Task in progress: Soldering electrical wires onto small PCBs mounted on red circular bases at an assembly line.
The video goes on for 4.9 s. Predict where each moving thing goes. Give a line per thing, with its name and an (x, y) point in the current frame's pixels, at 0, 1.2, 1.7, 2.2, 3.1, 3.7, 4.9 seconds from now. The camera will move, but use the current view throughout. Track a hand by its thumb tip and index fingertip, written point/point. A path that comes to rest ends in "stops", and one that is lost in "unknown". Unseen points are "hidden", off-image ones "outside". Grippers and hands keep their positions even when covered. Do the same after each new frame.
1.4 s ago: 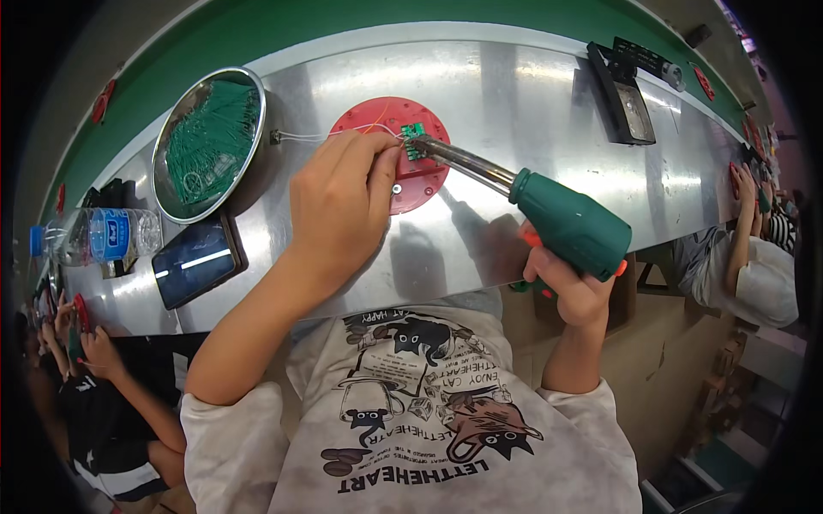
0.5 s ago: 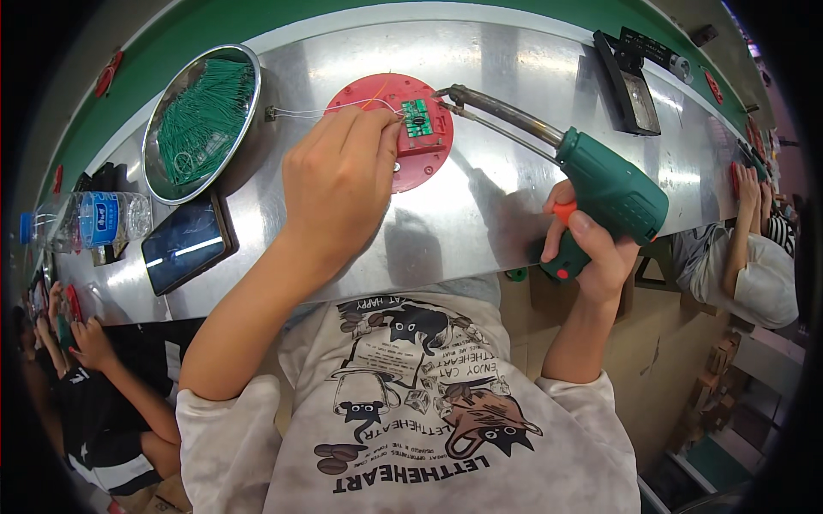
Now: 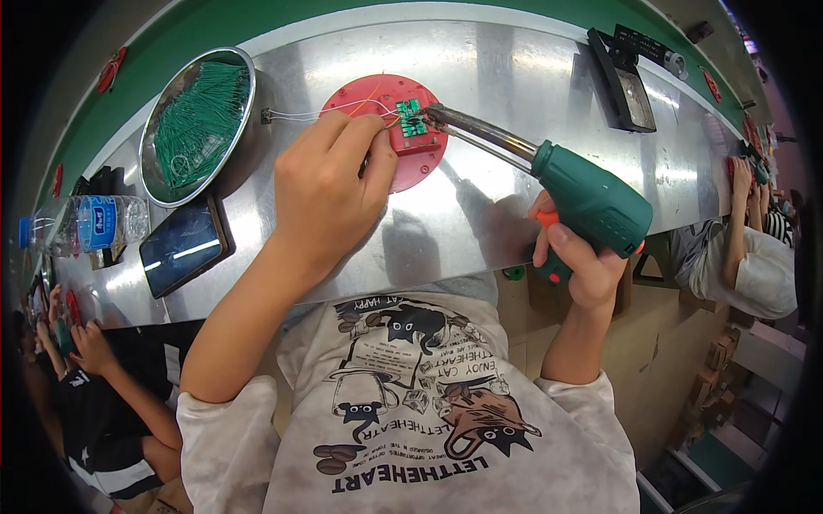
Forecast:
green soldering gun: (589, 199) (603, 185) (630, 179) (659, 184) (656, 207) (664, 185) (664, 179)
red circular base with PCB: (386, 132) (386, 132) (386, 132) (407, 81) outside stops
red circular base with PCB: hidden hidden hidden outside outside (418, 89) (364, 140)
right hand: (558, 231)/(550, 191) (560, 221)/(554, 172) (596, 202)/(591, 154) (643, 194)/(629, 169) (641, 212)/(625, 192) (647, 186)/(631, 172) (647, 179)/(630, 170)

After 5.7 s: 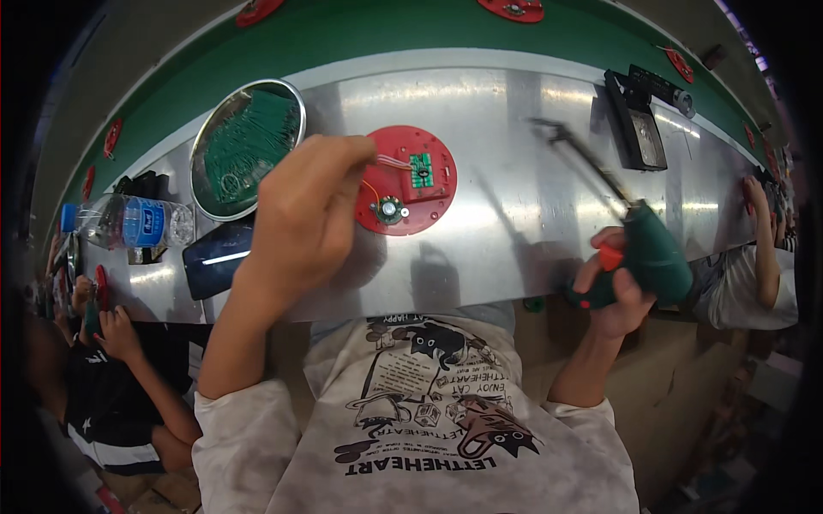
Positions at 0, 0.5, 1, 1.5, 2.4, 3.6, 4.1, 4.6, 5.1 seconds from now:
green soldering gun: (653, 252) (563, 254) (573, 235) (603, 228) (582, 248) (598, 241) (629, 220) (656, 214) (662, 228)
red circular base with PCB: (401, 180) (401, 180) (401, 180) (401, 180) (401, 180) (401, 180) (401, 180) (401, 180) (499, 111)
left hand: (347, 165)/(360, 152) (393, 188)/(392, 181) (392, 186)/(392, 182) (394, 186)/(391, 182) (395, 190)/(399, 178) (393, 189)/(399, 179) (392, 190)/(398, 179) (367, 160)/(368, 120) (485, 103)/(484, 82)
right hand: (622, 271)/(614, 223) (534, 284)/(532, 244) (538, 268)/(536, 225) (578, 254)/(563, 218) (548, 277)/(544, 232) (560, 270)/(553, 235) (597, 240)/(596, 191) (638, 220)/(622, 199) (650, 231)/(631, 215)

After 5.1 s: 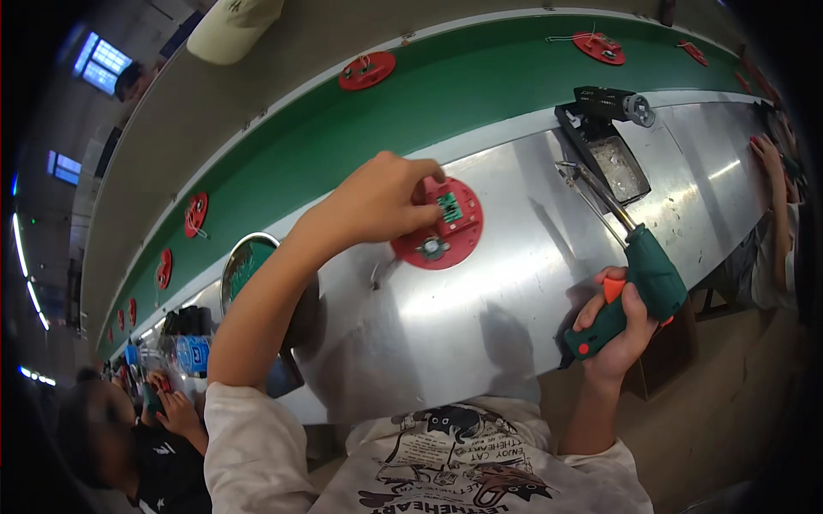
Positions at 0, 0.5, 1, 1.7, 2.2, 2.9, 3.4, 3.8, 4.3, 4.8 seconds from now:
green soldering gun: (652, 272) (658, 275) (661, 271) (662, 256) (661, 255) (570, 359) (542, 369) stops
red circular base with PCB: (436, 224) (516, 94) (516, 94) (516, 94) (516, 94) (516, 94) (516, 94) hidden hidden hidden
red circular base with PCB: (366, 69) (384, 62) (380, 220) (380, 328) stops
left hand: (433, 210)/(432, 184) (370, 74)/(381, 52) (379, 239)/(364, 192) (269, 252)/(271, 241) (269, 251)/(270, 244) (362, 337)/(357, 331) (373, 337)/(367, 334) stops
right hand: (637, 283)/(615, 270) (641, 283)/(621, 271) (644, 278)/(619, 267) (648, 263)/(624, 258) (644, 260)/(619, 255) (537, 388)/(539, 331) (517, 397)/(514, 361) (514, 398)/(514, 350) stops

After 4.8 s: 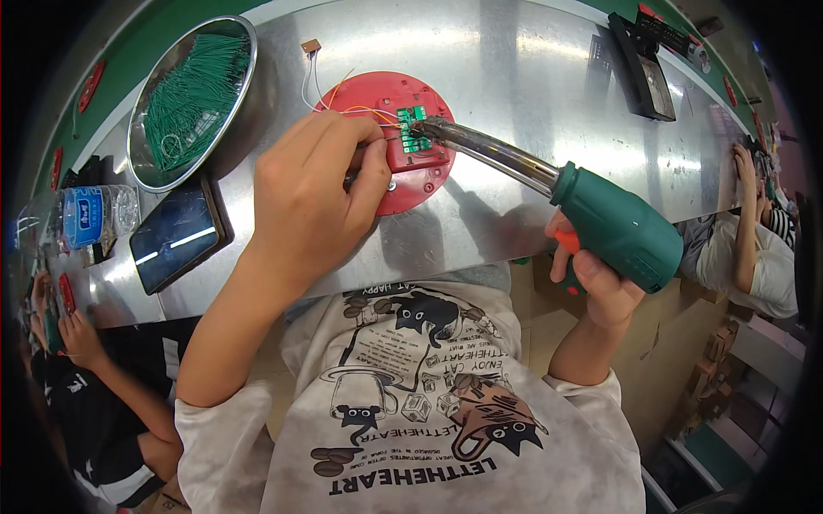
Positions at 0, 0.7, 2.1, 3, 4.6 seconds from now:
green soldering gun: (619, 225) (614, 233) (645, 189) (614, 218) (630, 194)
right hand: (577, 258)/(571, 199) (576, 265)/(573, 203) (620, 217)/(595, 176) (580, 248)/(569, 199) (605, 222)/(585, 183)

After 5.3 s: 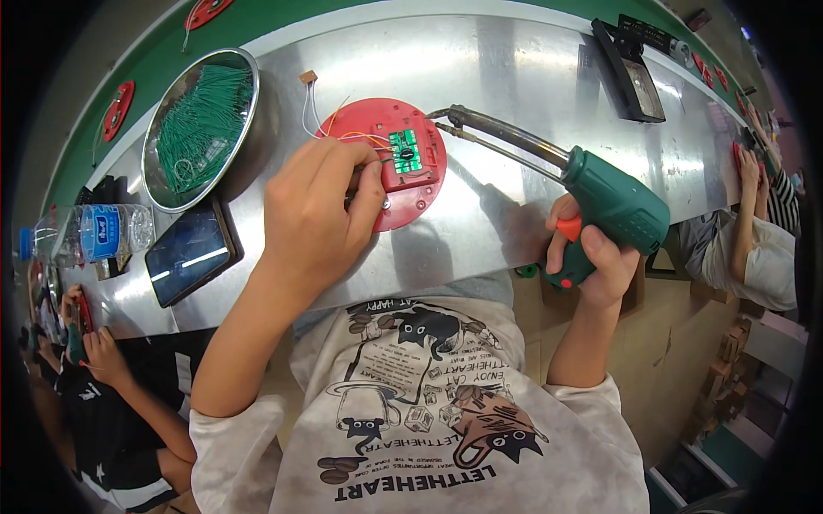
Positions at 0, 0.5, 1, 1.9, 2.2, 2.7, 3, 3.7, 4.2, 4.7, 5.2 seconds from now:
green soldering gun: (615, 200) (618, 196) (603, 220) (622, 210) (638, 196) (644, 190) (657, 196) (676, 201) (661, 214) (582, 240) (611, 226)
left hand: (373, 169)/(369, 162) (375, 167)/(373, 157) (373, 172)/(376, 158) (374, 176)/(376, 161) (374, 177)/(377, 163) (372, 178)/(378, 160) (345, 153)/(360, 134) (363, 182)/(361, 173) (363, 176)/(363, 163) (372, 178)/(370, 168) (373, 175)/(370, 166)
right hand: (590, 232)/(569, 195) (591, 226)/(572, 190) (571, 253)/(557, 209) (589, 245)/(575, 195) (619, 224)/(590, 195) (628, 215)/(597, 192) (642, 213)/(611, 193) (662, 216)/(634, 192) (636, 238)/(613, 198) (549, 269)/(542, 221) (575, 258)/(561, 210)

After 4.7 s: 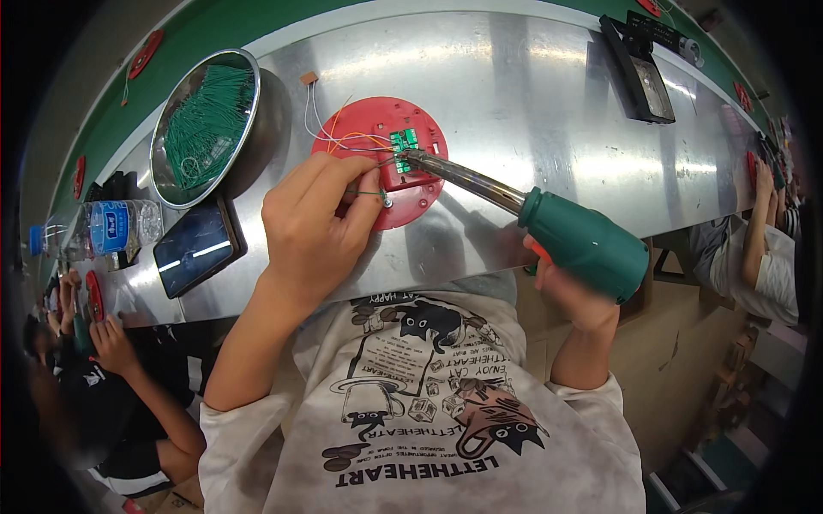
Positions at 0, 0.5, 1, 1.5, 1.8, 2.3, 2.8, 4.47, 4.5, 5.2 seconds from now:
green soldering gun: (584, 243) (613, 231) (659, 204) (666, 200) (675, 215) (709, 245) (703, 244) (708, 220) (707, 219) (697, 210)
red circular base with PCB: (379, 162) (379, 162) (379, 162) (379, 162) (379, 158) outside hidden outside stops
red circular base with PCB: hidden hidden hidden hidden (664, 17) (664, 17) (664, 17) outside outside (513, 12)
left hand: (372, 178)/(370, 169) (374, 175)/(370, 166) (372, 181)/(370, 172) (350, 170)/(343, 152) (383, 177)/(372, 113) outside (655, 21)/(652, 21) outside outside outside/(500, 3)
right hand: (549, 272)/(544, 223) (574, 262)/(562, 212) (640, 231)/(609, 194) (654, 219)/(620, 188) (664, 223)/(638, 192) (700, 240)/(688, 215) (698, 234)/(682, 219) (700, 209)/(689, 200) (699, 207)/(688, 198) (692, 203)/(682, 197)

